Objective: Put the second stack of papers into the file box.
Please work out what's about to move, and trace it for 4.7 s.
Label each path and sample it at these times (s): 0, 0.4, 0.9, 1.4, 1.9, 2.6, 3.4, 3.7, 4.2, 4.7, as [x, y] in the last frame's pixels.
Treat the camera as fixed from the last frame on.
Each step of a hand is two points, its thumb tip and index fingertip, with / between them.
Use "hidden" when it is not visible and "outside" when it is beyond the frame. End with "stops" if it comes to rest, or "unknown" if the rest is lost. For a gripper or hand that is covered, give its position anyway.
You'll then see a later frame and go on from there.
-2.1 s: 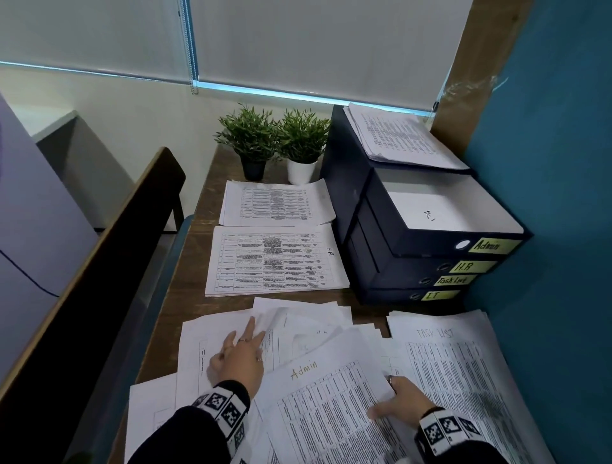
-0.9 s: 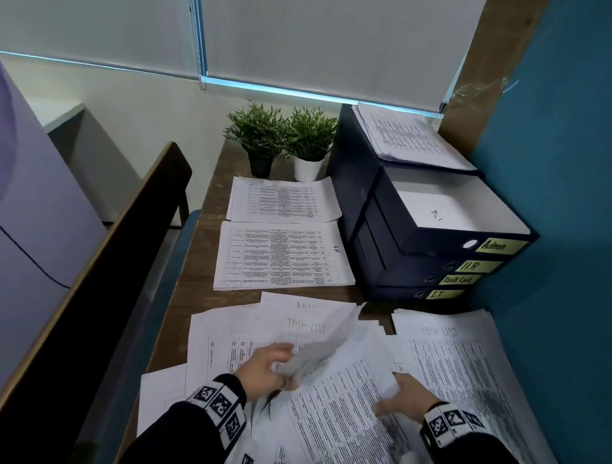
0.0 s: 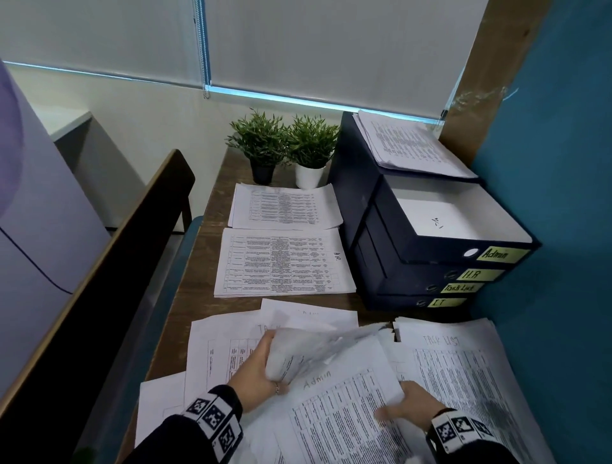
papers headed Admin: [342, 411] [343, 418] [335, 416] [329, 423] [321, 426] [329, 429] [326, 411] [322, 402] [317, 396] [316, 372]
loose pile of mixed papers: [306, 349] [319, 370] [301, 337] [302, 379] [291, 361] [291, 369] [290, 351] [284, 346] [284, 336] [314, 342]
left hand: [289, 390]/[295, 332] [284, 402]/[302, 393] [277, 376]/[283, 365] [265, 388]/[274, 393] [234, 367]/[215, 332] [252, 362]/[256, 363] [245, 342]/[225, 322] [233, 342]/[225, 342] [236, 323]/[242, 321] [176, 247]/[217, 233]
right hand: [369, 422]/[372, 403] [364, 417]/[371, 399] [362, 386]/[365, 347] [363, 383]/[358, 384] [357, 382]/[352, 381] [361, 392]/[361, 390] [364, 378]/[356, 375] [353, 374]/[349, 372] [343, 363]/[348, 364] [349, 345]/[353, 329]

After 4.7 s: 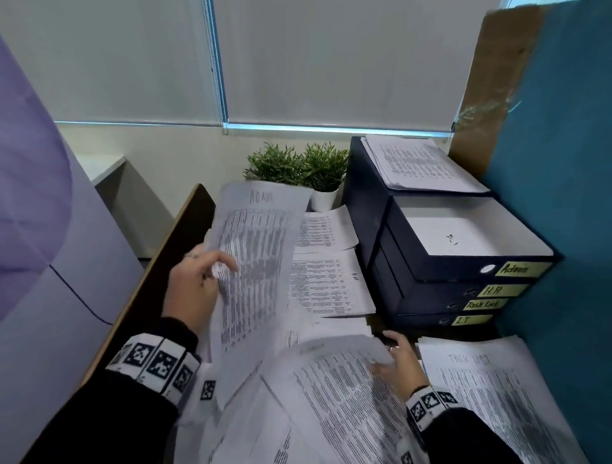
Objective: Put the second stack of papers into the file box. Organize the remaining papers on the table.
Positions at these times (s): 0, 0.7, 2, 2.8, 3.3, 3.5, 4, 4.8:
papers headed Admin: [339, 397] [295, 268] [351, 258] [446, 141] [422, 161] stops
papers headed HR: hidden hidden hidden hidden hidden [359, 421] [359, 421] [371, 460]
left hand: [202, 281]/[237, 266] [229, 209]/[214, 148] [324, 282]/[320, 272] [400, 158]/[406, 149] [403, 180]/[388, 165] [390, 176]/[374, 159] [324, 325]/[325, 312] [311, 415]/[315, 412]
right hand: [371, 368]/[375, 352] [345, 253]/[351, 232] [402, 313]/[394, 295] [502, 162]/[502, 149] [472, 188]/[475, 177] [474, 169]/[478, 157] [419, 273]/[408, 277] [420, 451]/[417, 443]

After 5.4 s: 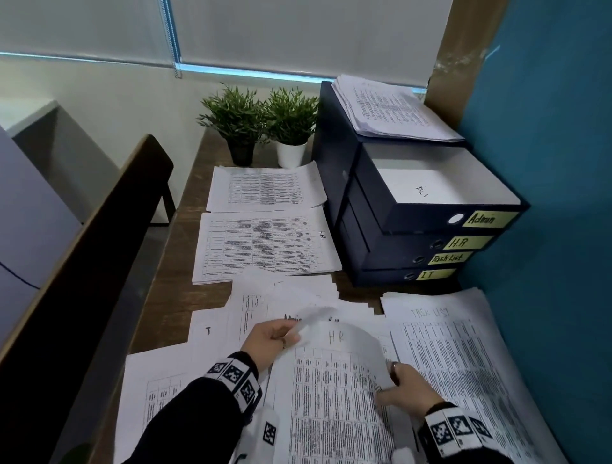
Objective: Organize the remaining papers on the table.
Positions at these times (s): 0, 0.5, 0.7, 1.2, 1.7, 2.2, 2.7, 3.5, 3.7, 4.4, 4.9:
papers headed HR: [335, 397] [340, 393] [338, 389] [338, 392] [330, 400] [328, 404] [325, 393] [291, 330] [258, 285] [294, 251] [325, 344]
left hand: [300, 337]/[303, 328] [272, 323]/[285, 328] [280, 325]/[269, 309] [270, 322]/[285, 322] [279, 333]/[279, 320] [264, 345]/[281, 341] [261, 313]/[261, 313] [150, 135]/[171, 142] [132, 112]/[163, 110] [249, 267]/[242, 245] [170, 342]/[161, 325]
right hand: [373, 405]/[376, 386] [368, 370]/[380, 335] [374, 382]/[377, 377] [372, 379]/[376, 366] [364, 380]/[371, 346] [366, 377]/[379, 362] [370, 367]/[374, 361] [339, 246]/[336, 237] [321, 206]/[322, 196] [304, 264]/[315, 262] [350, 329]/[351, 323]

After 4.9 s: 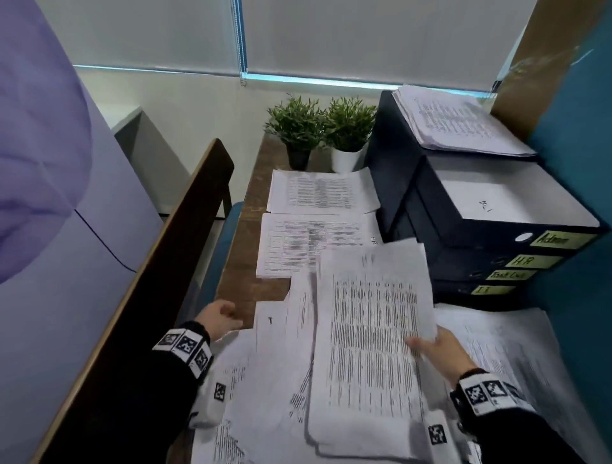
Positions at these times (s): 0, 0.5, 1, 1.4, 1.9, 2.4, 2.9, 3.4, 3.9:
papers headed HR: [371, 346] [365, 363] [368, 362] [369, 327] [335, 241] [380, 344] [376, 353] [375, 353] [375, 341]
left hand: [240, 327]/[232, 311] [231, 321]/[221, 317] [224, 339]/[220, 328] [198, 210]/[200, 205] [253, 176]/[269, 180] [254, 312]/[243, 306] [268, 300]/[262, 307] [237, 286]/[237, 285] [214, 225]/[223, 226]
right hand: [405, 335]/[405, 329] [399, 355]/[403, 355] [399, 357]/[403, 355] [395, 330]/[395, 319] [366, 238]/[366, 216] [409, 341]/[410, 333] [401, 348]/[410, 341] [403, 348]/[408, 341] [398, 333]/[406, 329]

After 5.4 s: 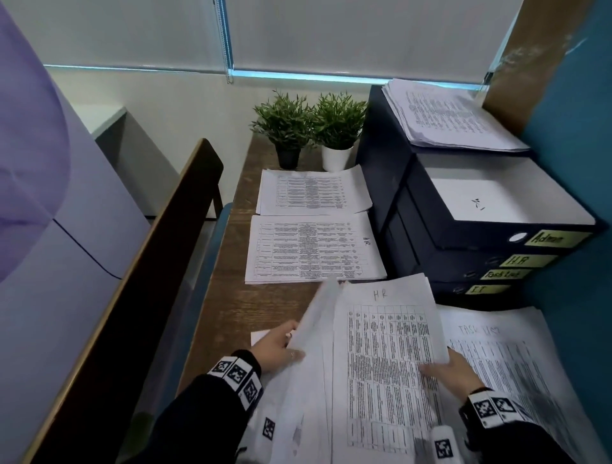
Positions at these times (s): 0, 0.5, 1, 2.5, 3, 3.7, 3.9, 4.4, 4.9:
papers headed HR: [387, 368] [391, 372] [387, 373] [386, 372] [387, 372] [386, 371] [385, 371] [385, 361] [402, 247]
loose pile of mixed papers: [304, 378] [325, 380] [302, 388] [296, 399] stops
task list sheets: hidden [277, 349] hidden [262, 370] [249, 351] [237, 362] [234, 362] [248, 350] [247, 307]
left hand: [300, 357]/[309, 343] [335, 337]/[334, 335] [288, 361]/[297, 359] [275, 351]/[253, 347] [238, 321]/[231, 305] [241, 324]/[209, 282] [237, 310]/[210, 285] [232, 312]/[199, 271] [339, 250]/[322, 233]
right hand: [419, 370]/[424, 358] [414, 369]/[426, 357] [416, 368]/[423, 362] [418, 368]/[425, 363] [418, 369]/[427, 369] [418, 369]/[425, 367] [416, 368]/[424, 366] [412, 358]/[421, 348] [421, 284]/[427, 257]

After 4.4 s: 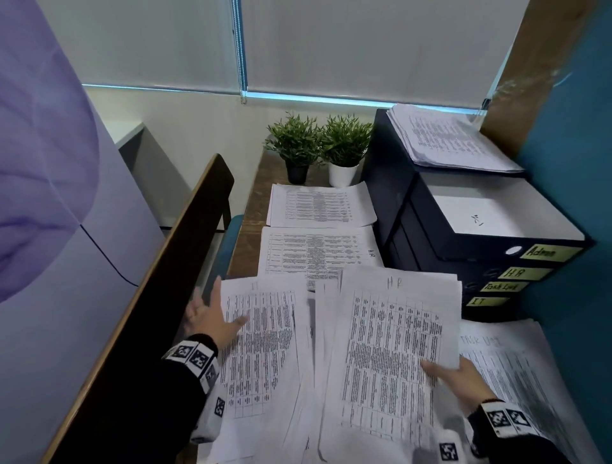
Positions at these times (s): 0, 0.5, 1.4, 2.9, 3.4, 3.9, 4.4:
papers headed HR: [390, 365] [404, 255] [405, 290] [325, 246] [323, 256] stops
loose pile of mixed papers: [306, 402] [306, 402] [306, 402] [306, 402] [306, 402] [306, 402] [316, 382]
task list sheets: [263, 349] [269, 306] [269, 306] [269, 306] [269, 306] [262, 344] [250, 375]
left hand: [246, 315]/[216, 276] [350, 257]/[334, 242] [376, 309]/[372, 295] [277, 269]/[277, 263] [264, 273]/[256, 264] [248, 306]/[242, 294] [241, 342]/[229, 334]
right hand: [416, 363]/[425, 355] [426, 289]/[430, 265] [410, 332]/[418, 307] [374, 265]/[360, 276] [370, 280]/[371, 288] [360, 329]/[369, 321] [333, 350]/[341, 308]

